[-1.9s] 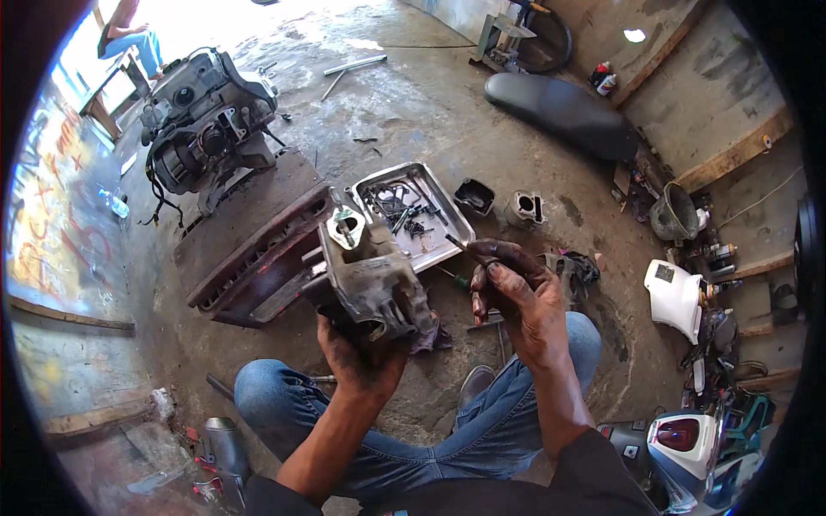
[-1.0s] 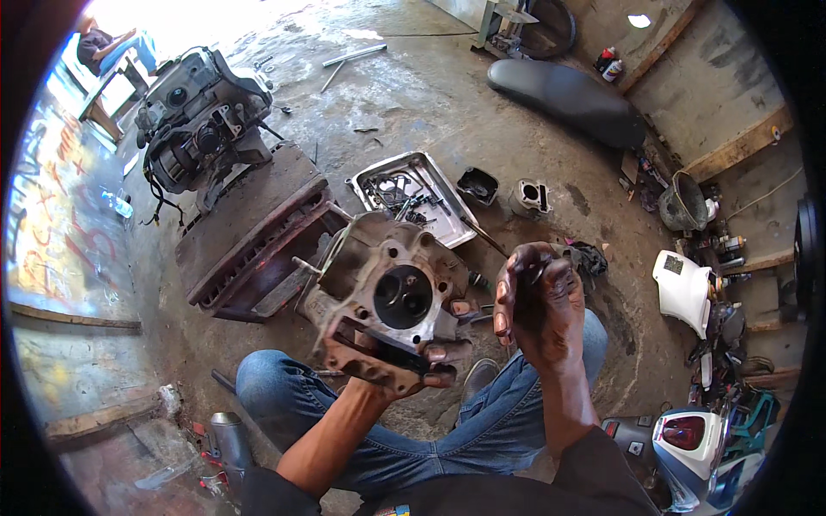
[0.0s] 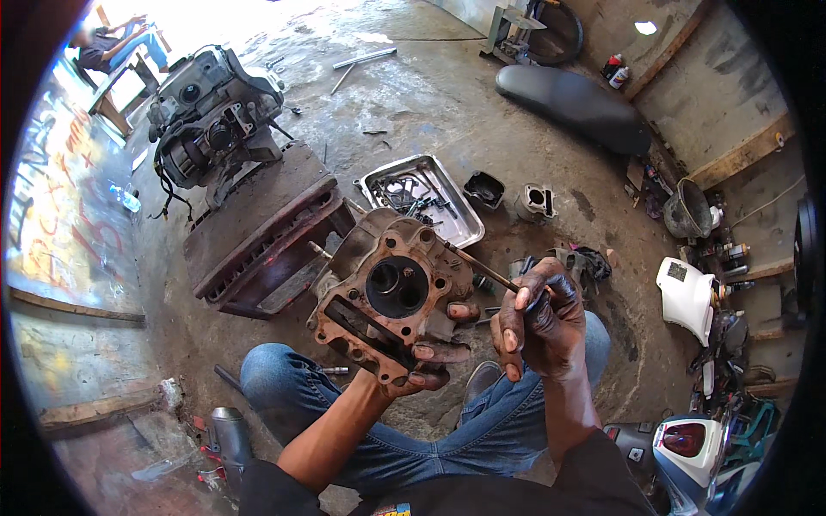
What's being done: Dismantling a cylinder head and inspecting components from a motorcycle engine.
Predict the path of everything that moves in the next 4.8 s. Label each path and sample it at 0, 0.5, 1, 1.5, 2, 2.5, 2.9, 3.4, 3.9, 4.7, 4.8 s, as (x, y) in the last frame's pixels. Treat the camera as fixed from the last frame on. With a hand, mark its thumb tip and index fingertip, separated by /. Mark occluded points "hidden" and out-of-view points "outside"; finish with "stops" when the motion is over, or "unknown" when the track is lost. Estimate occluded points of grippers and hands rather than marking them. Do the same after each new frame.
motorcycle cylinder head: (390, 297) (392, 300) (395, 299) (400, 302) (404, 299) (404, 297) (404, 299) (412, 301) stops
engine valve: (490, 272) (496, 257) (517, 228) (530, 220) (528, 223) (504, 265) (459, 311) (453, 312) (461, 321) (476, 300) (476, 299)
left hand: (407, 286)/(439, 307) (395, 291)/(448, 296) (409, 297)/(448, 305) (411, 305)/(451, 312) (410, 311)/(453, 318) (409, 299)/(458, 306) (408, 311)/(447, 318) (422, 312)/(445, 330) (410, 305)/(450, 310) (388, 298)/(460, 299) (398, 300)/(458, 297)
right hand: (549, 306)/(518, 295) (565, 278)/(535, 257) (575, 261)/(553, 221) (580, 252)/(562, 211) (584, 252)/(561, 213) (567, 292)/(538, 278) (532, 341)/(503, 316) (486, 338)/(476, 314) (486, 346)/(474, 328) (475, 315)/(485, 282) (472, 314)/(484, 283)

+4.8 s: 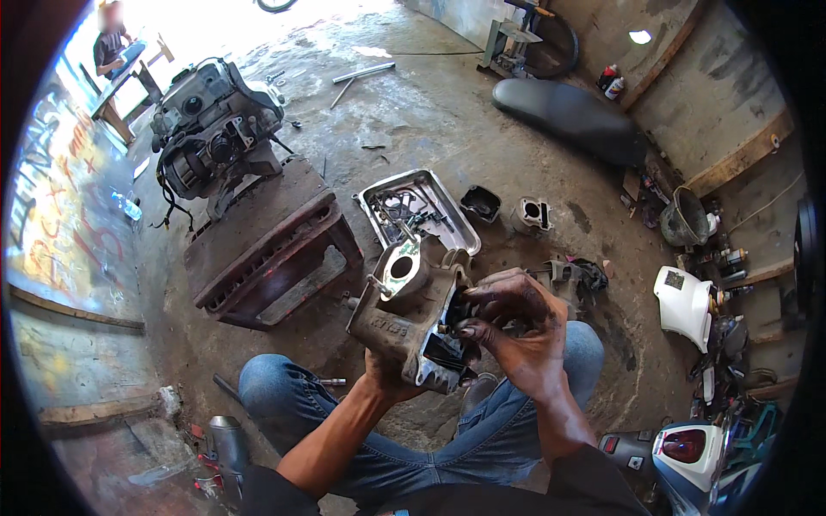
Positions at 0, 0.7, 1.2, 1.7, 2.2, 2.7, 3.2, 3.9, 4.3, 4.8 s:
motorcycle cylinder head: (409, 313) (414, 307) (444, 303) (444, 303) (448, 311) (444, 304) (438, 299) (449, 299) (435, 296) (432, 294)
engine valve: (469, 311) (480, 293) hidden hidden hidden hidden hidden hidden hidden hidden
left hand: (394, 312)/(453, 310) (342, 308)/(407, 280) (365, 297)/(415, 279) (372, 300)/(401, 276) (381, 305)/(408, 280) (362, 297)/(415, 277) (350, 291)/(409, 273) (366, 292)/(421, 275) (354, 287)/(413, 267) (350, 288)/(409, 270)
right hand: (464, 325)/(476, 295) (491, 295)/(486, 276) (487, 283)/(470, 267) (489, 276)/(471, 265) (501, 271)/(471, 282) (491, 277)/(467, 271) (490, 282)/(479, 261) (498, 273)/(473, 272) (484, 289)/(476, 268) (480, 298)/(483, 268)

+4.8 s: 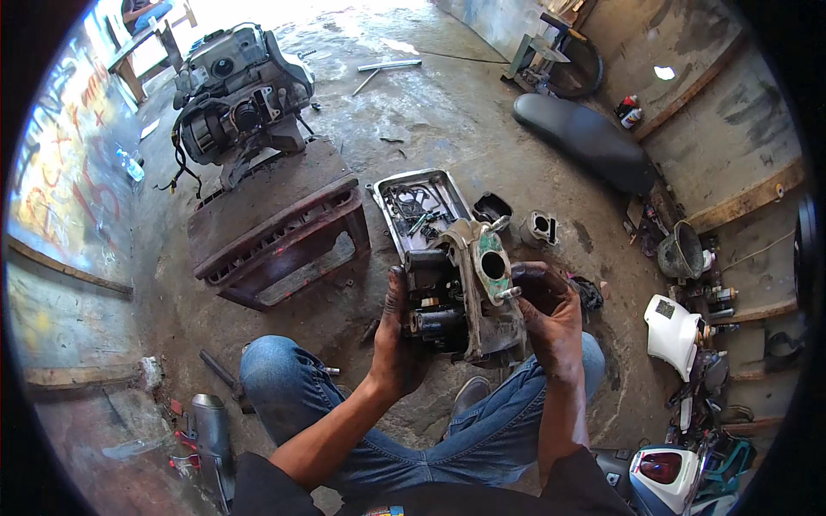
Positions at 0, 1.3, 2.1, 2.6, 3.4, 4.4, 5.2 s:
motorcycle cylinder head: (462, 292) (461, 291) (449, 292) (447, 304) (469, 310) (443, 299) (441, 298)
engine valve: hidden (517, 290) (519, 294) (512, 293) hidden (455, 295) (464, 299)
left hand: (382, 276)/(439, 266) (382, 277)/(437, 268) (380, 289)/(443, 269) (389, 298)/(455, 289) (448, 320)/(459, 291) (416, 285)/(415, 265) (427, 297)/(411, 268)
right hand: (509, 300)/(512, 273) (520, 296)/(520, 279) (535, 298)/(530, 270) (514, 315)/(525, 288) (509, 328)/(500, 269) (492, 279)/(482, 262) (464, 313)/(474, 281)

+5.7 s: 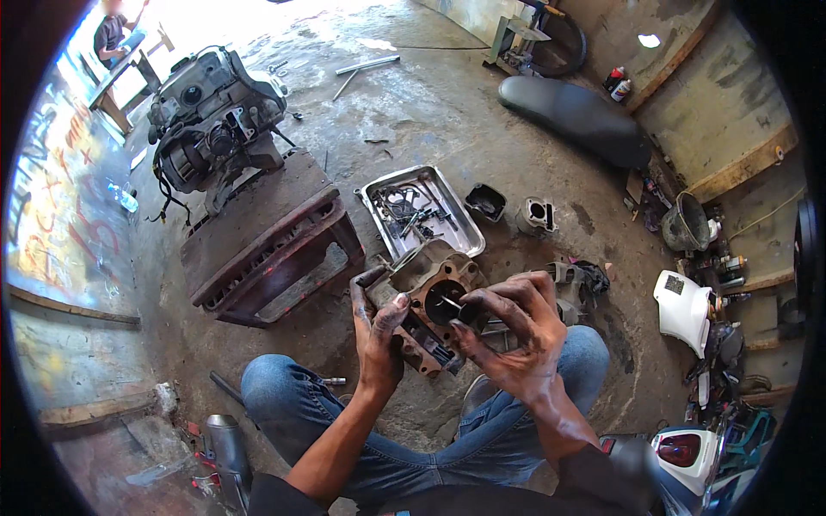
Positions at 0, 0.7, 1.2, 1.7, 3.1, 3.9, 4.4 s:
motorcycle cylinder head: (426, 304) (431, 304) (429, 304) (441, 312) (447, 319) (443, 320) (434, 313)
engine valve: (458, 306) (466, 301) (462, 307) (462, 327) (461, 322) (457, 320) (453, 313)
right hand: (467, 329)/(479, 295) (473, 323)/(484, 290) (463, 330)/(479, 297) (454, 358)/(482, 248) (459, 318)/(475, 270) (459, 324)/(473, 264) (452, 329)/(460, 294)

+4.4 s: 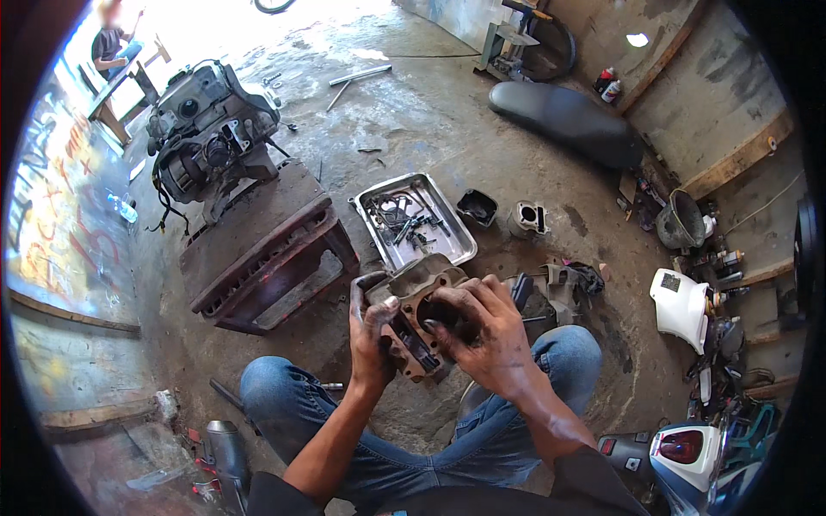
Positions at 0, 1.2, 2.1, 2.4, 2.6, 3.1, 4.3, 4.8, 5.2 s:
motorcycle cylinder head: (421, 315) (425, 314) (426, 320) (425, 320) (421, 317) (359, 291) (369, 306) (398, 309) (411, 305)
engine valve: (438, 313) (435, 313) (441, 319) (445, 318) (452, 318) (578, 212) hidden hidden hidden
left hand: (387, 302)/(387, 280) (386, 306)/(383, 281) (391, 309)/(391, 280) (389, 307)/(389, 282) (384, 304)/(385, 280) (288, 296)/(314, 275) (299, 308)/(321, 282) (332, 315)/(339, 268) (364, 313)/(360, 273)
right hand: (437, 329)/(443, 295) (437, 321)/(453, 279) (451, 333)/(453, 296) (444, 335)/(453, 300) (452, 341)/(465, 306) (589, 226)/(589, 214) (415, 312)/(423, 255) (441, 322)/(448, 264) (443, 329)/(456, 265)

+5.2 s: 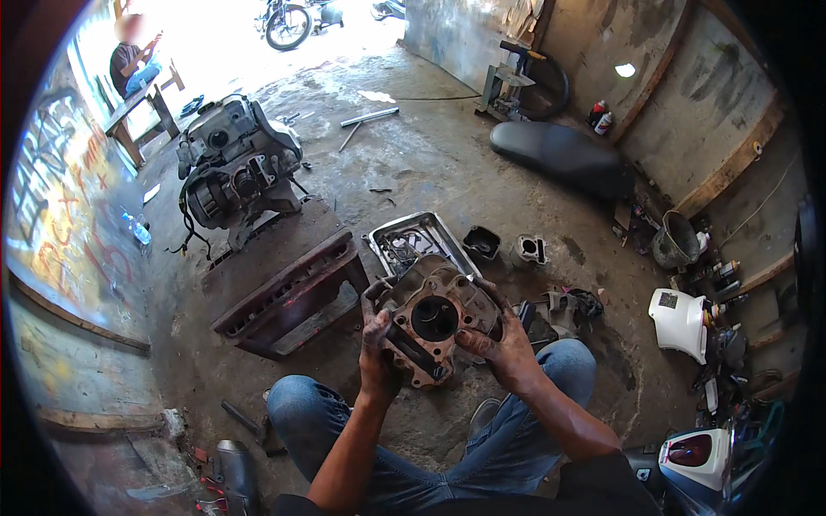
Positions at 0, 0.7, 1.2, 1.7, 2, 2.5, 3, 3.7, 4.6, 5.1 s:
motorcycle cylinder head: (432, 320) (420, 319) (407, 333) (399, 331) (392, 331) (396, 336) (398, 336) (402, 334) (380, 334) (372, 336)
small dark valve stem seal: hidden hidden hidden hidden hidden hidden hidden (466, 308) (486, 305) (542, 250)
left hand: (391, 327)/(386, 294) (360, 301)/(390, 288) (397, 326)/(415, 300) (429, 340)/(437, 314) (423, 340)/(434, 310) (457, 362)/(446, 327) (457, 361)/(447, 324) (455, 353)/(441, 318) (401, 325)/(425, 311) (390, 328)/(409, 317)
right hand: (462, 335)/(469, 286) (474, 299)/(461, 290) (467, 317)/(468, 301) (475, 317)/(479, 299) (464, 333)/(465, 311) (465, 330)/(469, 310) (465, 334)/(469, 309) (474, 316)/(480, 301) (488, 308)/(488, 299) (539, 261)/(538, 242)

